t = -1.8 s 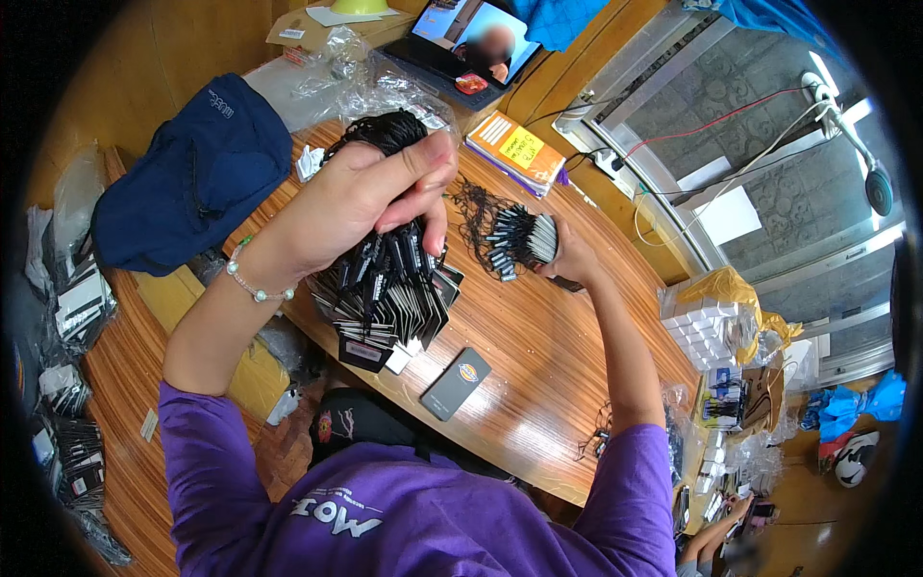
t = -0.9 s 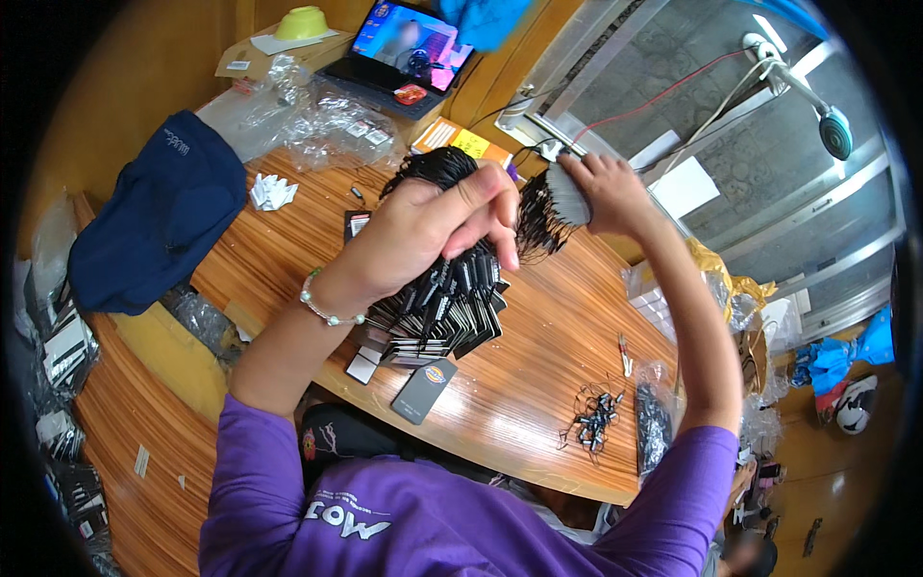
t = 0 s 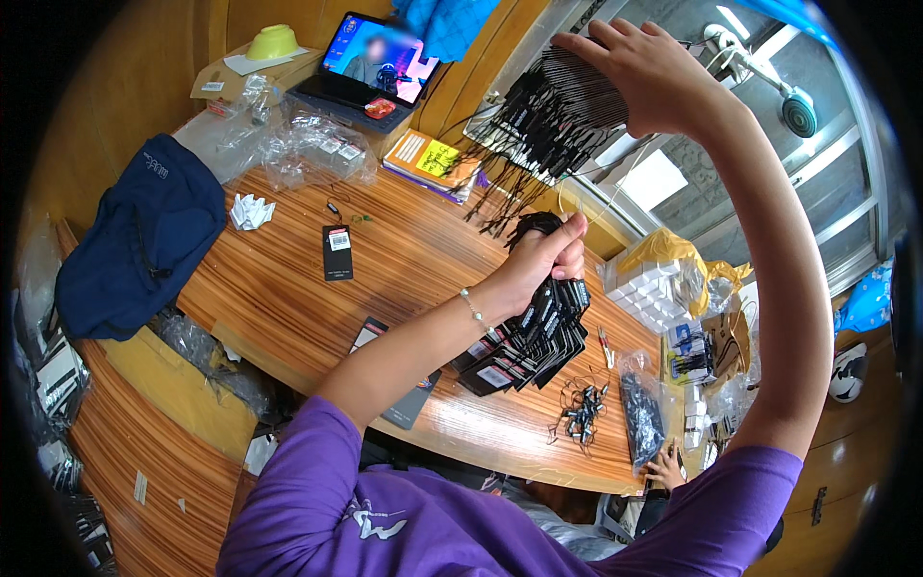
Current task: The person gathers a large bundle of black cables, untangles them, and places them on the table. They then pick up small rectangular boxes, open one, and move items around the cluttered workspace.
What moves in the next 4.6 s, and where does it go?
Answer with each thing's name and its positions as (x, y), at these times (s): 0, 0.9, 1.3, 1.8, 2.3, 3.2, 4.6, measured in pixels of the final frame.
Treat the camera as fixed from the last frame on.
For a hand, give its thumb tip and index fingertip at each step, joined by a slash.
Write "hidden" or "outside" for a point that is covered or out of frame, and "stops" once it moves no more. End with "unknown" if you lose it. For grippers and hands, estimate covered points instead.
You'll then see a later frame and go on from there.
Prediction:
large bundle of black hang tags with strings: (531, 323) (542, 295) (533, 275) (526, 265) (530, 264) (552, 273) (555, 306)
smaller stack of black hang tags with strings: (558, 108) (579, 147) (582, 159) (583, 182) (605, 212) (624, 288) hidden
left hand: (579, 214)/(584, 242) (540, 210)/(538, 238) (505, 173)/(549, 174) (489, 142)/(522, 135) (528, 129)/(558, 150) (648, 177)/(606, 203) (629, 295)/(604, 269)
right hand: (644, 111)/(557, 35) (659, 167)/(592, 74) (660, 188)/(593, 86) (654, 221)/(615, 126) (638, 265)/(646, 179) (600, 336)/(668, 280) (576, 281)/(622, 210)

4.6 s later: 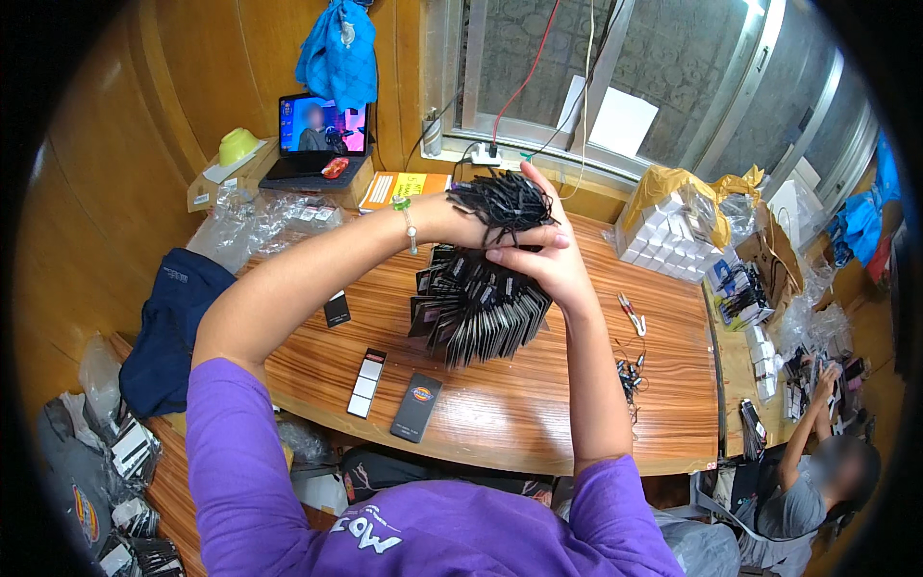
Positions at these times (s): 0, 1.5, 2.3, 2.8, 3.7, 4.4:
large bundle of black hang tags with strings: (483, 288) (490, 332) (496, 296) (491, 312) (488, 302) (489, 300)
left hand: (551, 250)/(537, 233) (566, 249)/(575, 233) (568, 227)/(585, 223) (555, 246)/(540, 247) (533, 192)/(531, 191) (499, 209)/(500, 207)
right hand: (492, 257)/(528, 164) (540, 251)/(524, 246) (514, 238)/(509, 234) (492, 262)/(481, 271) (508, 250)/(496, 264) (511, 250)/(501, 262)

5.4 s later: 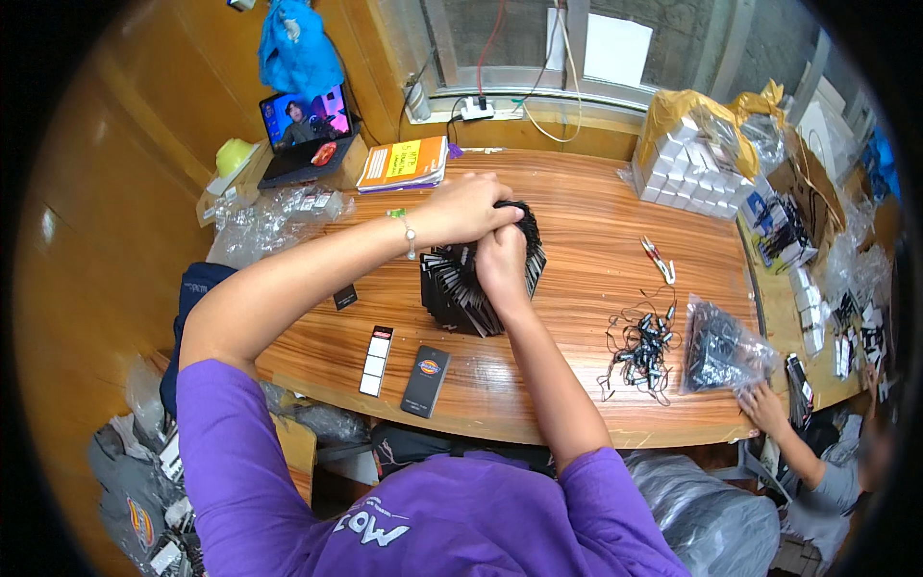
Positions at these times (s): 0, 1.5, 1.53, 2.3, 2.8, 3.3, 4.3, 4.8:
large bundle of black hang tags with strings: (473, 280) (476, 263) (475, 262) (479, 267) (479, 268) (480, 264) (484, 267) (500, 260)
left hand: (514, 218)/(503, 207) (526, 178)/(518, 172) (527, 179)/(519, 172) (526, 208)/(493, 202) (524, 201)/(509, 196) (522, 187)/(528, 203) (512, 185)/(523, 190) (514, 184)/(521, 185)
right hand: (484, 216)/(480, 226) (488, 199)/(485, 217) (489, 198)/(486, 217) (498, 197)/(487, 212) (498, 201)/(491, 214) (497, 196)/(494, 212) (502, 217)/(507, 203) (574, 221)/(590, 206)

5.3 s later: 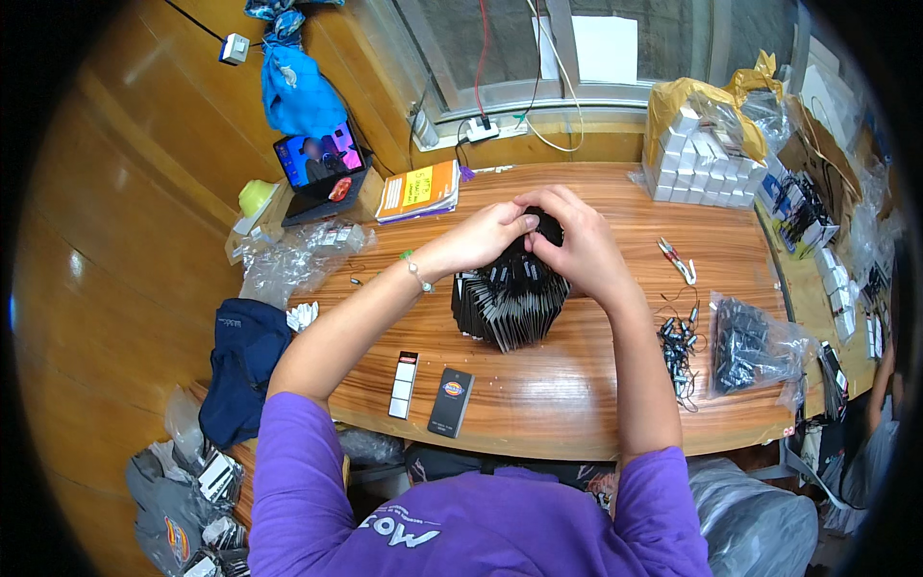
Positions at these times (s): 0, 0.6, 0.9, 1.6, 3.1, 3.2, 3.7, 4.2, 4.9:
large bundle of black hang tags with strings: (511, 281) (508, 287) (508, 292) (507, 290) (482, 242) (478, 243) (476, 249) (491, 243) (497, 248)
left hand: (536, 218)/(536, 229) (537, 220)/(530, 240) (540, 218)/(536, 238) (531, 212)/(532, 234) (495, 132)/(497, 148) (492, 136)/(493, 151) (485, 160)/(484, 175) (486, 155)/(496, 169) (490, 162)/(498, 175)
right hand: (535, 237)/(526, 204) (559, 211)/(553, 189) (534, 243)/(548, 245) (545, 227)/(552, 221) (346, 314)/(342, 299) (343, 308)/(339, 288) (410, 337)/(404, 331) (496, 176)/(495, 157) (491, 181)/(502, 167)

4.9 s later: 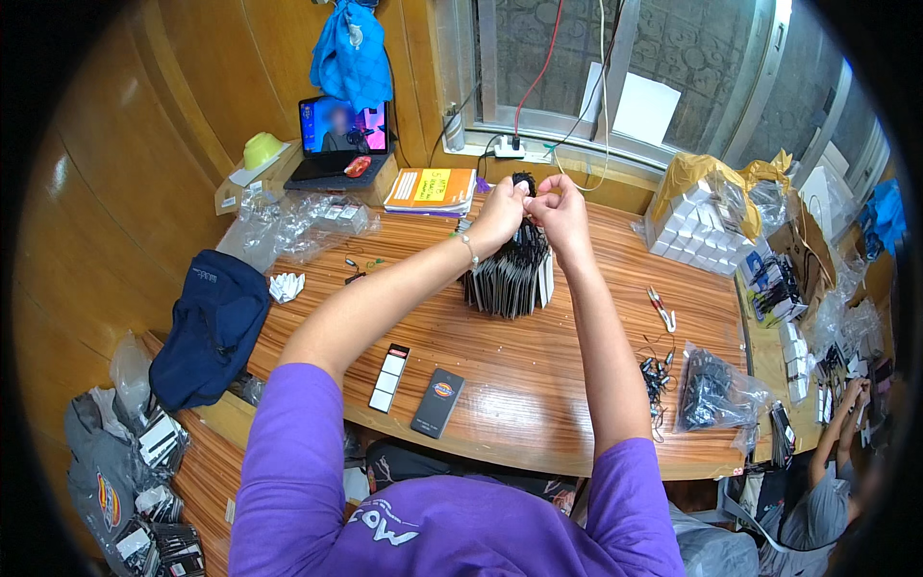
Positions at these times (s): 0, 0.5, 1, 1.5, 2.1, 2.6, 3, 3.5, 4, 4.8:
large bundle of black hang tags with strings: (509, 263) (507, 264) (506, 261) (510, 273) (523, 268) (514, 267) (528, 271) (519, 278) (520, 282) (529, 293)
left hand: (524, 182)/(527, 195) (525, 189)/(525, 200) (521, 184)/(520, 196) (533, 199)/(533, 201) (541, 184)/(542, 194) (542, 194)/(538, 202) (557, 195)/(563, 178) (565, 188)/(566, 196) (553, 206)/(559, 214) (555, 206)/(564, 199)
right hand: (526, 200)/(539, 190) (532, 215)/(525, 223) (548, 217)/(539, 203) (531, 215)/(541, 199) (574, 220)/(571, 225) (537, 221)/(546, 211) (549, 211)/(557, 196) (547, 210)/(536, 211) (530, 224)/(524, 224) (548, 262)/(543, 251)

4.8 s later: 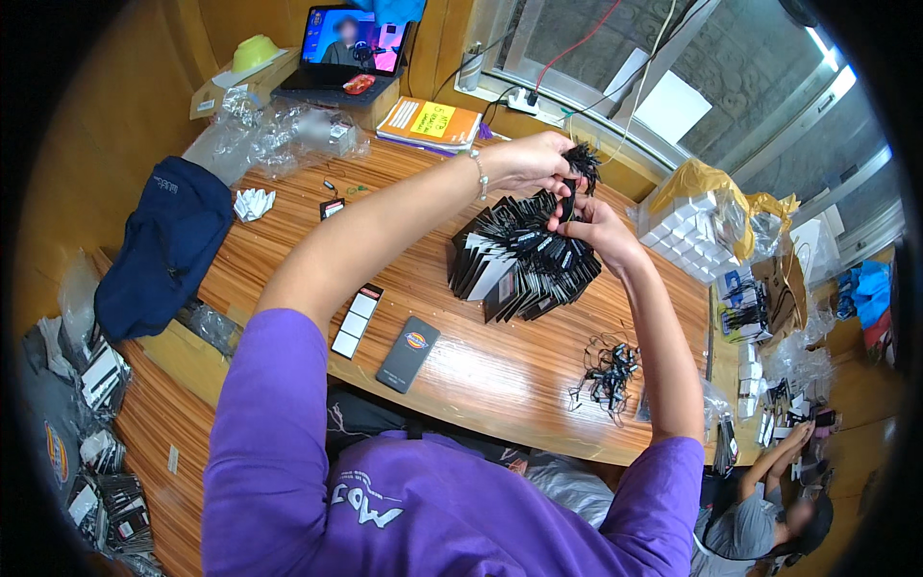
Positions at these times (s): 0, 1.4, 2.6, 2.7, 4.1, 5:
large bundle of black hang tags with strings: (529, 254) (519, 251) (515, 264) (517, 264) (552, 246) (545, 248)
left hand: (578, 173)/(588, 170) (569, 163)/(578, 149) (536, 228)/(538, 223) (536, 230)/(538, 225) (542, 248)/(523, 239) (540, 238)/(530, 227)
right hand: (558, 227)/(554, 215) (557, 210)/(555, 210) (529, 241)/(525, 229) (530, 243)/(526, 230) (574, 205)/(563, 187) (572, 201)/(558, 192)

